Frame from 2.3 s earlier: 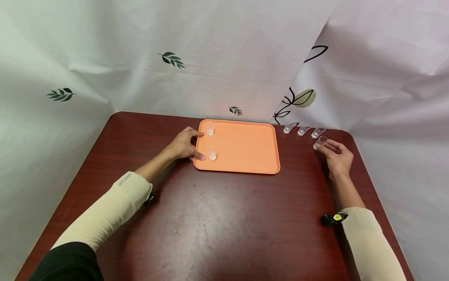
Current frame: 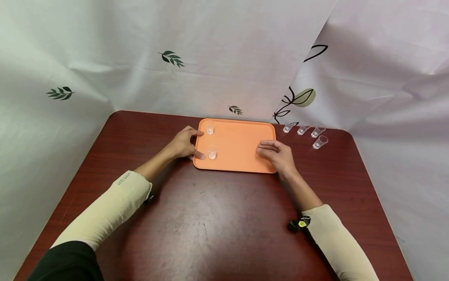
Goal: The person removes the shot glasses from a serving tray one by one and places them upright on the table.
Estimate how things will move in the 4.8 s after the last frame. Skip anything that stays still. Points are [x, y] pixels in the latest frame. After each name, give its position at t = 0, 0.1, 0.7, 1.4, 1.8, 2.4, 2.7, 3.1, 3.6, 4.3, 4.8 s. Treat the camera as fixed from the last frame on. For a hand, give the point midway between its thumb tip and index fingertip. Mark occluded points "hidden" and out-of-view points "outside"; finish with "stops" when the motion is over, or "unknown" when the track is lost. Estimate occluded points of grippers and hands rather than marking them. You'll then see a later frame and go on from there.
clear shot glass: [213, 152] [213, 152] [213, 152] [213, 152] [213, 152] [213, 152] [213, 151] [223, 151] [243, 147] [271, 142] [288, 140]
right hand: [257, 146] [255, 147] [238, 150] [219, 152] [212, 152] [207, 151] [208, 151] [218, 150] [240, 143] [270, 137] [287, 136]

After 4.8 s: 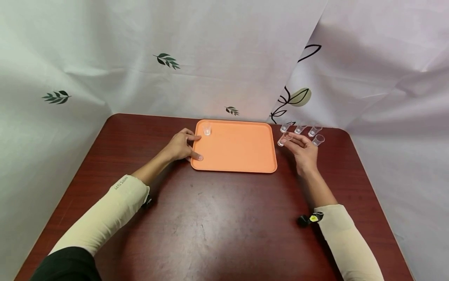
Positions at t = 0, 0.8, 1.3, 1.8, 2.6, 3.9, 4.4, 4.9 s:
clear shot glass: [284, 140] [300, 140] stops
right hand: [284, 136] [300, 136] [303, 138] [301, 145] [284, 145] [239, 137] [228, 139] [217, 137]

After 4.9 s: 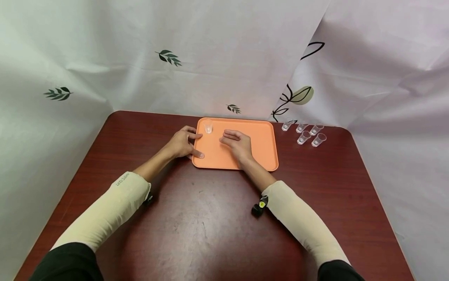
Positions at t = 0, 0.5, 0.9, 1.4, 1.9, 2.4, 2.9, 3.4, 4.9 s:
clear shot glass: [209, 128] [209, 128] [209, 128] [209, 126] [210, 127] [213, 134] [223, 138] [232, 142] [276, 139]
right hand: [218, 135] [210, 129] [205, 126] [202, 124] [203, 126] [207, 131] [217, 136] [228, 139] [274, 134]

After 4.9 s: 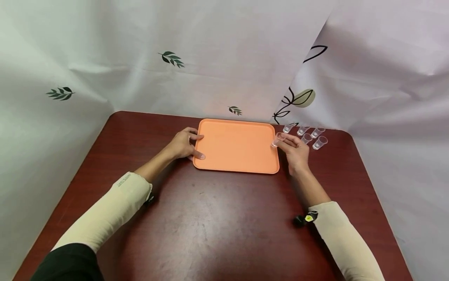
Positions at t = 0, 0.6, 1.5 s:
clear shot glass: [277, 141] [287, 139] [290, 137]
right hand: [276, 136] [286, 135] [289, 135]

